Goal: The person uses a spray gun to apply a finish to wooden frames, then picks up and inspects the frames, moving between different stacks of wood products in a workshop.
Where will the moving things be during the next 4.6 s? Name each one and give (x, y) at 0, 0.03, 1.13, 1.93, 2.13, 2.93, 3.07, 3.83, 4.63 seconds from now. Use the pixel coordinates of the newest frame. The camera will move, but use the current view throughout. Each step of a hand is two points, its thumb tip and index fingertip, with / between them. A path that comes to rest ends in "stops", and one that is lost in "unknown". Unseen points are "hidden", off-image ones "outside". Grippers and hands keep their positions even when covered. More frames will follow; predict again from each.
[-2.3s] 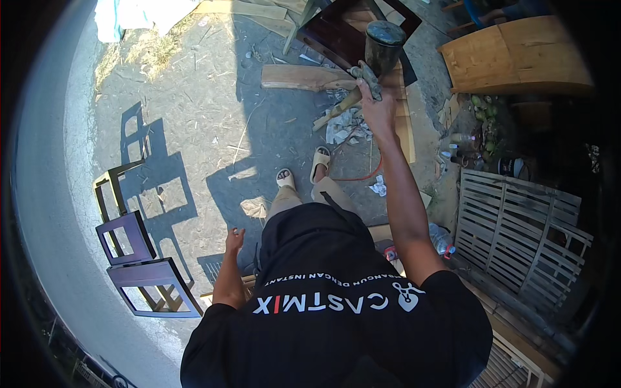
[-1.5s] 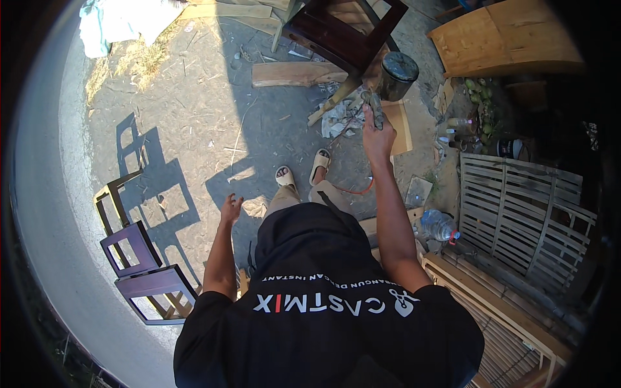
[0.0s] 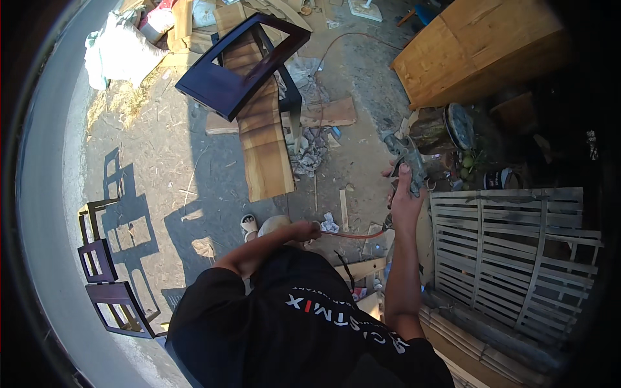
spray gun with dark paint cup: (425, 141) (432, 140) (358, 17) (240, 24) (235, 23) (227, 21) (226, 17) (287, 3) (267, 3)
red air hose: (354, 236) (359, 233) (369, 119) (331, 88) (325, 86) (326, 86) (321, 88) (340, 99) (332, 96)
left hand: (320, 238)/(315, 236) (323, 232)/(317, 230) (328, 146)/(323, 154) (358, 132)/(363, 146) (351, 133)/(354, 146) (327, 144)/(328, 160) (326, 147)/(327, 163) (322, 157)/(321, 172) (337, 143)/(339, 158)
right hand: (401, 164)/(389, 165) (415, 161)/(402, 163) (367, 34)/(364, 43) (251, 32)/(257, 40) (246, 32)/(253, 39) (238, 30)/(248, 37) (235, 29)/(243, 34) (284, 16)/(295, 21) (268, 14)/(276, 18)

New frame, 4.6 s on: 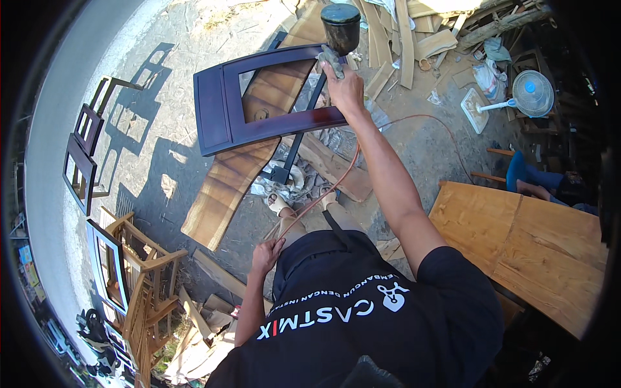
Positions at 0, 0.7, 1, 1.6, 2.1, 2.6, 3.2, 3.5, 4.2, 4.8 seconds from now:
spray gun with dark paint cup: (339, 46) (404, 102) (431, 134) (450, 176) (464, 126) (380, 58) (306, 56) (335, 61) (233, 69) (299, 62)
red air hose: (328, 192) (379, 216) (381, 229) (356, 236) (387, 210) (405, 140) (386, 110) (395, 105) (365, 103) (383, 80)
left hand: (283, 240)/(276, 249) (323, 241)/(312, 249) (325, 243)/(314, 248) (308, 260)/(303, 261) (329, 241)/(322, 247) (383, 195)/(380, 206) (400, 173)/(403, 185) (401, 165)/(404, 179) (420, 156)/(431, 165) (421, 143)/(433, 152)
right hand: (324, 65)/(336, 73) (401, 128)/(403, 129) (426, 163)/(418, 165) (441, 201)/(431, 202) (460, 152)/(447, 155) (406, 75)/(400, 80) (335, 61)/(331, 64) (363, 57)/(357, 60) (260, 69)/(257, 78) (322, 53)/(327, 50)

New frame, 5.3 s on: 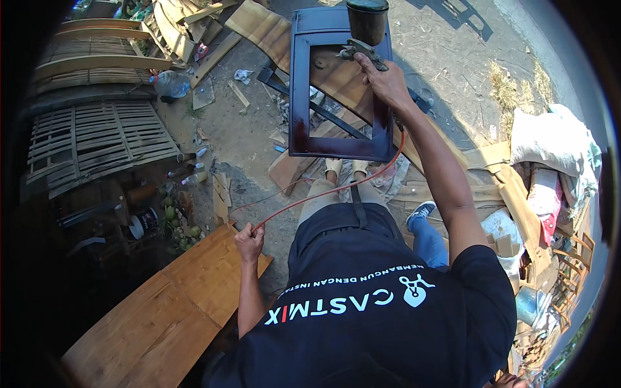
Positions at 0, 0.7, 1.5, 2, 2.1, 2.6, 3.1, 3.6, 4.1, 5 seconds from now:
spray gun with dark paint cup: (365, 37) (394, 48) (359, 23) (324, 11) (319, 9) (391, 17) (336, 52) (340, 174) (374, 180) (410, 221)
red air hose: (340, 188) (326, 189) (308, 172) (300, 165) (299, 164) (316, 166) (310, 189) (305, 234) (310, 239) (303, 236)
left hand: (263, 224)/(252, 235) (252, 217)/(242, 227) (239, 209)/(233, 220) (237, 205)/(230, 216) (237, 206)/(231, 217) (245, 201)/(237, 211) (240, 207)/(231, 216) (244, 215)/(235, 218) (247, 230)/(237, 233) (243, 213)/(233, 215)
right hand: (357, 56)/(367, 79) (370, 68)/(386, 80) (335, 38)/(352, 50) (305, 29)/(323, 40) (300, 27)/(318, 39) (364, 27)/(379, 40) (321, 71)/(337, 89) (322, 202)/(332, 204) (345, 202)/(367, 195) (374, 229)/(390, 226)

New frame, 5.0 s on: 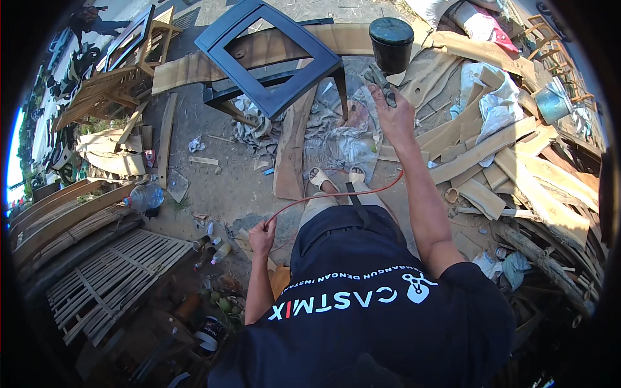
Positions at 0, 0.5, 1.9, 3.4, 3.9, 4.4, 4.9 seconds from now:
spray gun with dark paint cup: (388, 66) (314, 106) outside (293, 30) (308, 23) (266, 54) (256, 37)
red air hose: (340, 194) (316, 199) (378, 109) (395, 89) (398, 78) (388, 96) (381, 95)
left hand: (274, 218)/(267, 230) (263, 213)/(255, 223) (366, 166)/(364, 185) (416, 146)/(421, 161) (408, 137)/(411, 150) (418, 153)/(427, 168) (409, 156)/(417, 170)
right hand: (371, 89)/(385, 93) (313, 140)/(324, 135) outside/(340, 3) (320, 30)/(326, 37) (336, 22)/(342, 26) (290, 56)/(295, 59) (282, 42)/(287, 45)

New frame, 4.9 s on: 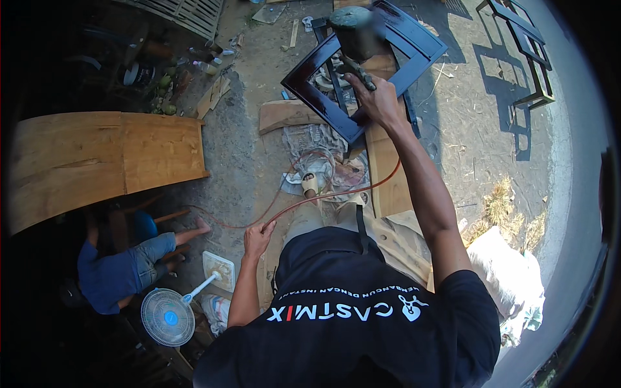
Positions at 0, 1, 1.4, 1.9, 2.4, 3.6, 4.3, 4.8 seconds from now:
spray gun with dark paint cup: (355, 51) (428, 21) (415, 12) (493, 171) (500, 280) (500, 80) (468, 28) (468, 28)
red air hose: (340, 193) (342, 161) (328, 158) (338, 207) (373, 254) (430, 179) (466, 147) (474, 138)
left hand: (274, 223)/(267, 232) (260, 203)/(254, 209) (243, 174)/(237, 179) (257, 189)/(251, 192) (302, 226)/(296, 230) (404, 224)/(401, 233) (478, 201)/(478, 213) (477, 193)/(477, 201)
right hand: (346, 78)/(358, 86) (409, 26)/(413, 46) (396, 17)/(403, 37) (477, 174)/(462, 174) (487, 284)/(480, 277) (506, 101)/(500, 105) (484, 43)/(474, 48) (486, 42)/(477, 48)

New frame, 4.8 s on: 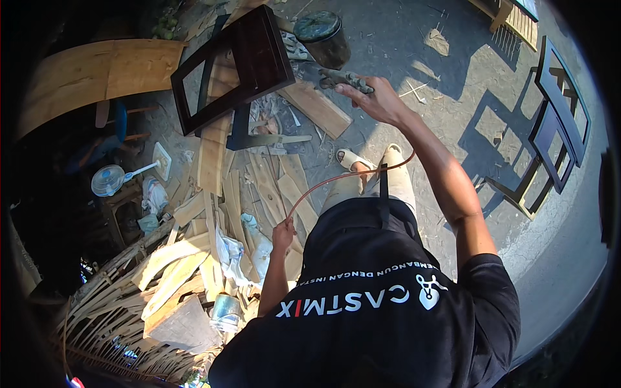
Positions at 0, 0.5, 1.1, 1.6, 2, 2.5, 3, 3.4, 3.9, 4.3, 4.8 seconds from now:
spray gun with dark paint cup: (332, 61) (331, 23) (334, 32) outside outside outside (315, 8) outside (329, 14) (351, 64) (269, 110)
red air hose: (344, 175) (344, 153) (357, 150) (347, 122) (352, 129) (355, 118) (362, 138) (353, 129) (360, 150) (342, 164) (314, 192)
left hand: (291, 219)/(293, 225) (296, 211)/(298, 217) (308, 201)/(309, 203) (313, 200)/(314, 203) (318, 197)/(320, 201) (322, 193)/(322, 196) (324, 196)/(324, 199) (322, 197)/(323, 201) (316, 207)/(318, 209) (293, 213)/(295, 214) (269, 230)/(272, 234)
right hand: (338, 90)/(348, 91) (338, 44)/(345, 50) (350, 44)/(356, 54) outside/(328, 1) outside/(329, 8) outside (337, 19)/(341, 24) (326, 1)/(332, 6) (344, 33)/(353, 44) (349, 100)/(360, 101) (267, 142)/(287, 141)

